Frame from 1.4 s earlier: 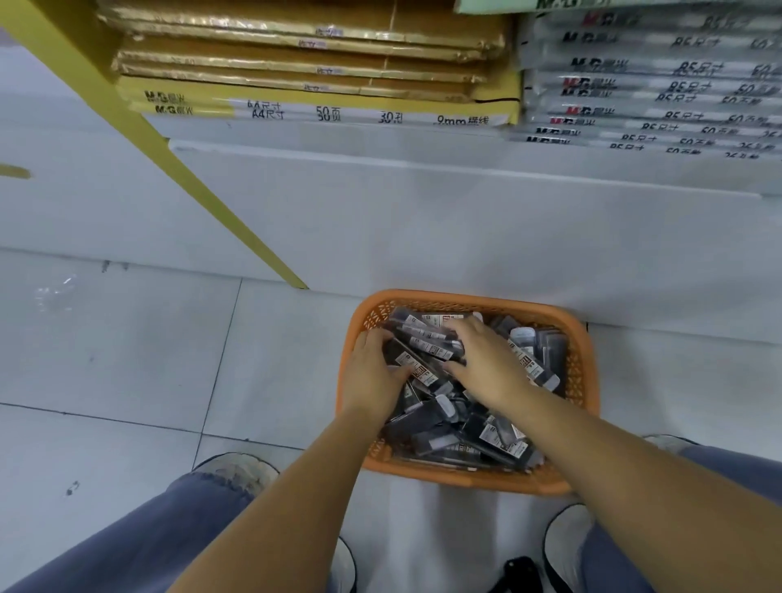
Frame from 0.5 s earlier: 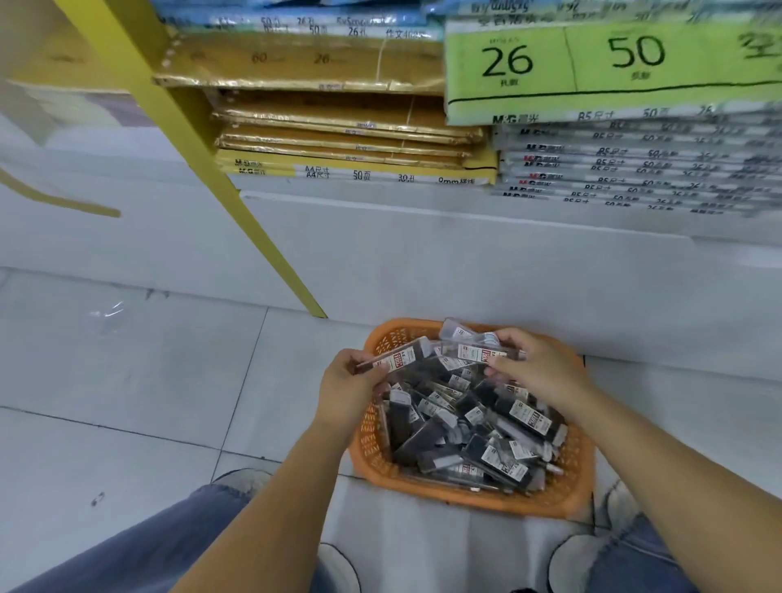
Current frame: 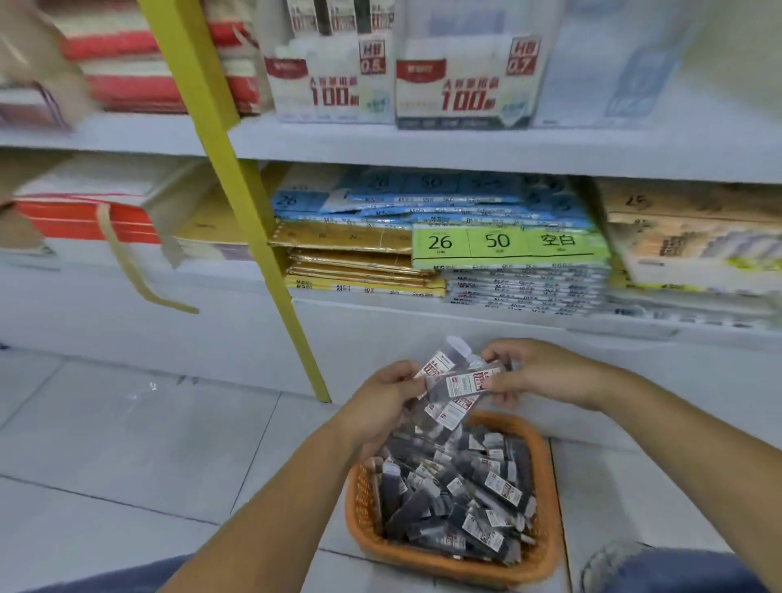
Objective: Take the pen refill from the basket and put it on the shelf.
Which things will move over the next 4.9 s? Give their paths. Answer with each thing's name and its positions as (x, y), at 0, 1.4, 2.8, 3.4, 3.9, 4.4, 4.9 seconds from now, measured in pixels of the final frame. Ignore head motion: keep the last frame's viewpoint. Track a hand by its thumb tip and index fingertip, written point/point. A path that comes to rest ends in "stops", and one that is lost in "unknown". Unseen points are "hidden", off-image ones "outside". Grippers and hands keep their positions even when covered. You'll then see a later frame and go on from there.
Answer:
pencil lead refill case, white cap: (470, 381) (426, 203) outside hidden hidden hidden hidden
pencil lead refill case, white cap: hidden (386, 273) (265, 90) outside outside outside outside
pencil lead refill case, white cap: hidden hidden outside (242, 39) (255, 53) (263, 37) outside
pencil lead refill case, white cap: (435, 368) (351, 231) (214, 69) (219, 66) (234, 80) (239, 68) (201, 79)
left hand: (426, 385)/(440, 380) (389, 270)/(374, 217) (267, 83)/(226, 31) (269, 85)/(237, 43) (279, 99)/(244, 53) (279, 90)/(250, 37) (238, 88)/(214, 52)
right hand: (484, 387)/(477, 380) (442, 199)/(434, 171) outside outside outside outside outside

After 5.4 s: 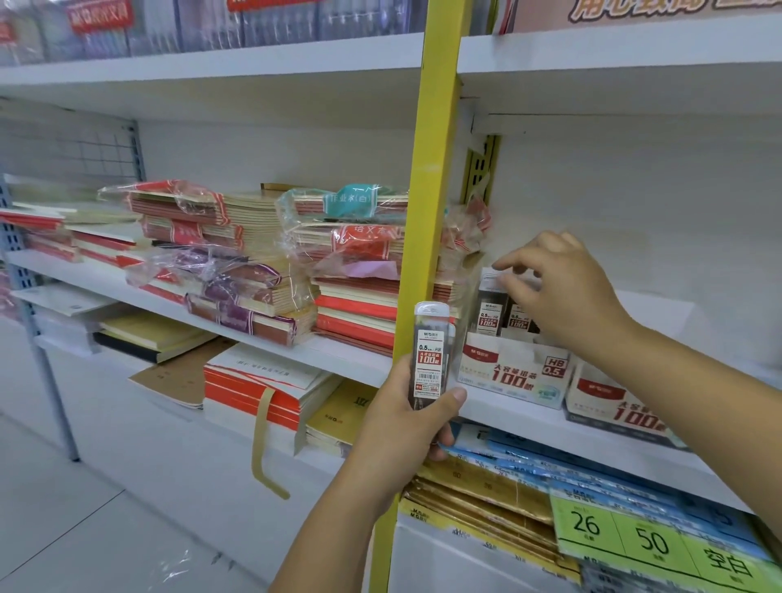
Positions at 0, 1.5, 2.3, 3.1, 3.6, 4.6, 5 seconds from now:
pencil lead refill case, white cap: (429, 357) (488, 313) (487, 320) hidden hidden hidden hidden
pencil lead refill case, white cap: hidden (423, 368) (518, 274) (489, 313) stops
left hand: (461, 384)/(453, 354) (437, 374)/(440, 350) (500, 389)/(477, 322) (504, 539)/(508, 494) outside outside outside
right hand: (498, 270)/(492, 265) (499, 278)/(488, 272) (528, 257)/(519, 234) (600, 472)/(581, 464) outside outside outside

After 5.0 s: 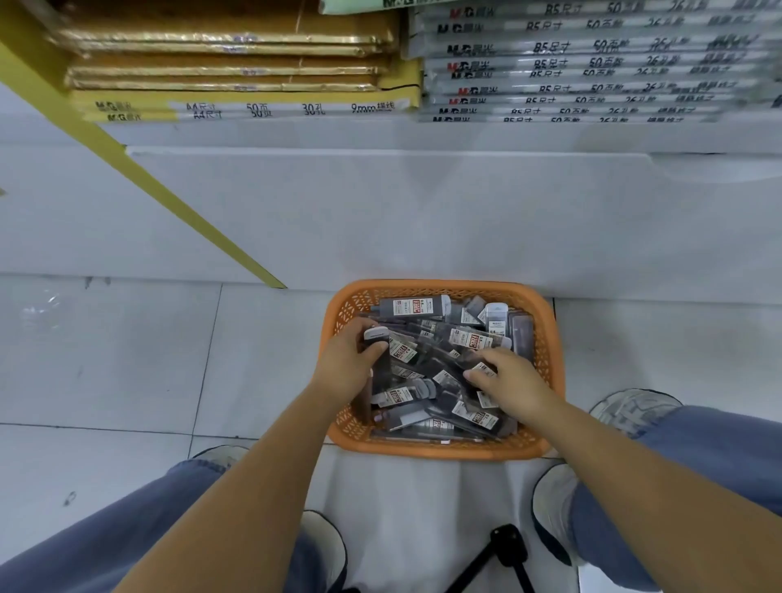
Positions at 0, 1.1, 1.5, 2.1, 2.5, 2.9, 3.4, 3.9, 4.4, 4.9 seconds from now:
pencil lead refill case, white cap: hidden (430, 150) outside hidden hidden hidden hidden hidden hidden hidden
pencil lead refill case, white cap: hidden (486, 273) (486, 58) outside outside outside outside hidden hidden hidden
pencil lead refill case, white cap: (378, 355) (403, 330) (224, 150) (119, 114) (76, 97) (48, 72) outside outside hidden hidden
left hand: (382, 339)/(381, 330) (404, 261)/(413, 247) outside (330, 92)/outside (232, 80)/outside outside unknown
right hand: (465, 371)/(463, 360) (425, 228)/(398, 176) outside unknown

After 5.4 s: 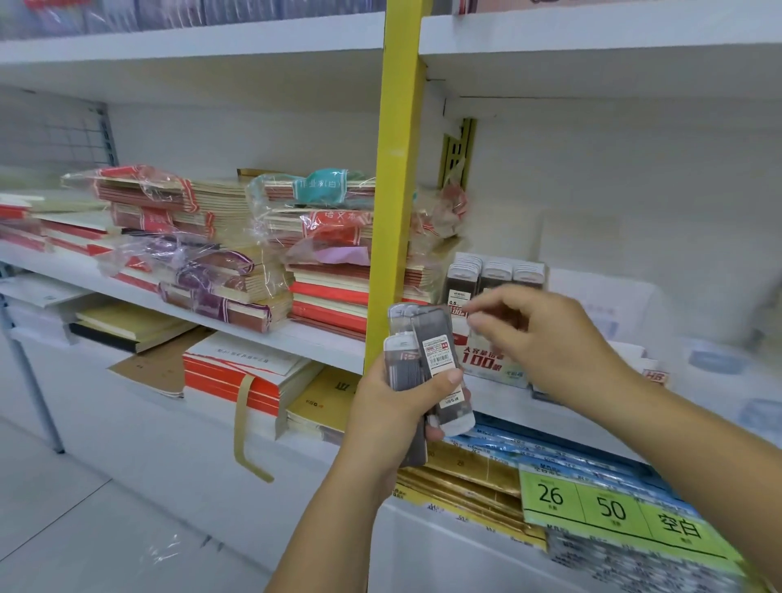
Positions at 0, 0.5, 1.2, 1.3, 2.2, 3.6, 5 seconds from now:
pencil lead refill case, white cap: (442, 370) (455, 374) (504, 275) (488, 259) (463, 295) stops
pencil lead refill case, white cap: hidden hidden (424, 364) (420, 363) (442, 372) (524, 274) (529, 297)
pencil lead refill case, white cap: (406, 389) (411, 404) (392, 389) (388, 388) (402, 393) (401, 380) (483, 375)
left hand: (456, 364)/(431, 343) (463, 383)/(443, 360) (425, 368)/(404, 340) (421, 366)/(401, 339) (443, 377)/(422, 345) (419, 355)/(424, 364) (461, 363)/(473, 341)
right hand: (469, 316)/(458, 310) (480, 411)/(486, 395) (520, 249)/(542, 227) (496, 240)/(514, 221) (490, 314)/(475, 288) (521, 262)/(537, 221) (503, 336)/(504, 314)

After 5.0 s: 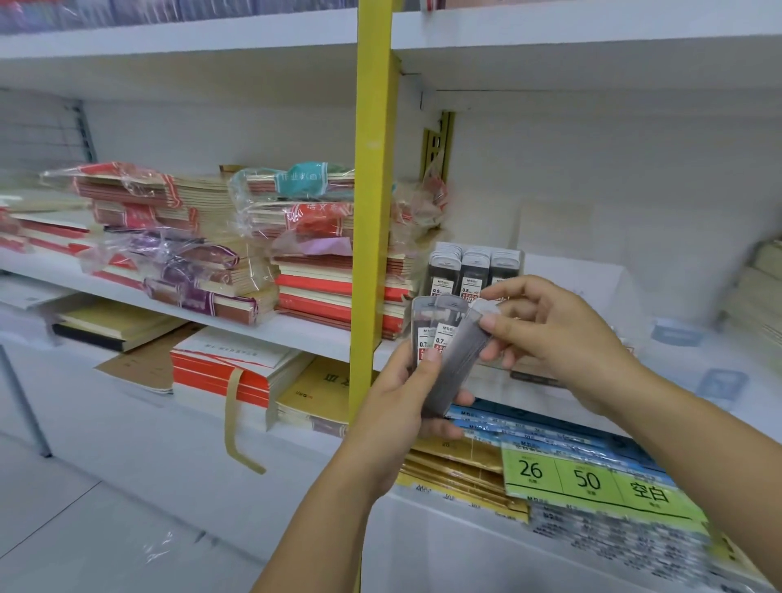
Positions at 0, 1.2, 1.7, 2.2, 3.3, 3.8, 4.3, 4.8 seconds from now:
pencil lead refill case, white cap: (461, 356) (488, 258) (473, 284) stops
pencil lead refill case, grey cap: (446, 328) (413, 344) (425, 342) (530, 261) (537, 291) (539, 292) hidden hidden
pencil lead refill case, grey cap: (423, 336) hidden (404, 333) (450, 337) (483, 333) (591, 252) (539, 290) (539, 293)
left hand: (439, 344)/(450, 323) (421, 344)/(431, 326) (429, 346)/(433, 327) (456, 336)/(471, 317) (482, 335)/(504, 325) (541, 354)/(531, 299) (527, 366)/(530, 307) (533, 389)/(535, 344)
right hand: (478, 318)/(479, 297) (494, 239)/(499, 220) (477, 254)/(472, 239) (559, 232)/(569, 215) (543, 256)/(527, 246) (603, 223)/(609, 210) (541, 269)/(542, 254) (610, 289)/(587, 276)

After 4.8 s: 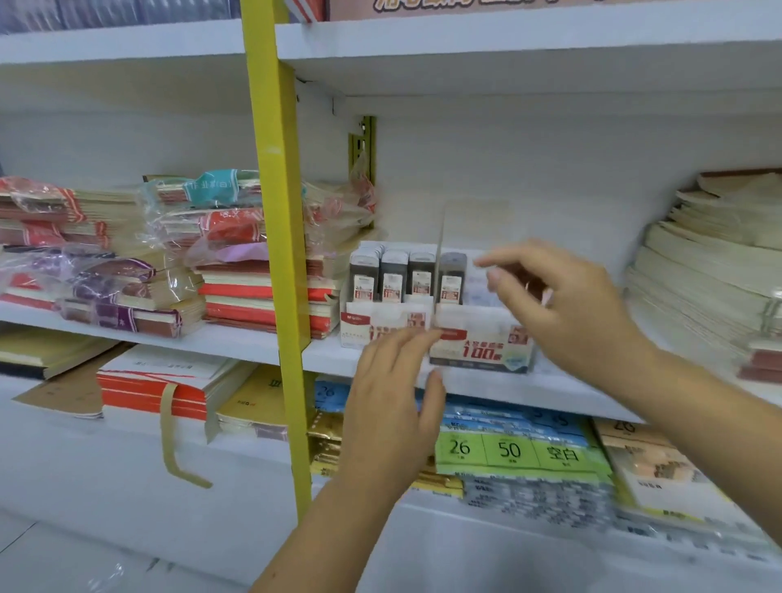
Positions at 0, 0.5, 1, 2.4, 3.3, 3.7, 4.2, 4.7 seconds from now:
bunch of pencil lead refill cases: hidden hidden outside outside (451, 549) (449, 510) (444, 499) (427, 472)
left hand: (439, 370)/(441, 329) outside outside outside (460, 565)/(457, 560) (469, 504)/(459, 478) (468, 492)/(453, 456) (453, 476)/(422, 428)
right hand: (490, 272)/(471, 262) outside outside outside (528, 558)/(537, 527) (480, 535)/(488, 522) (472, 452)/(477, 440) (454, 437)/(462, 428)

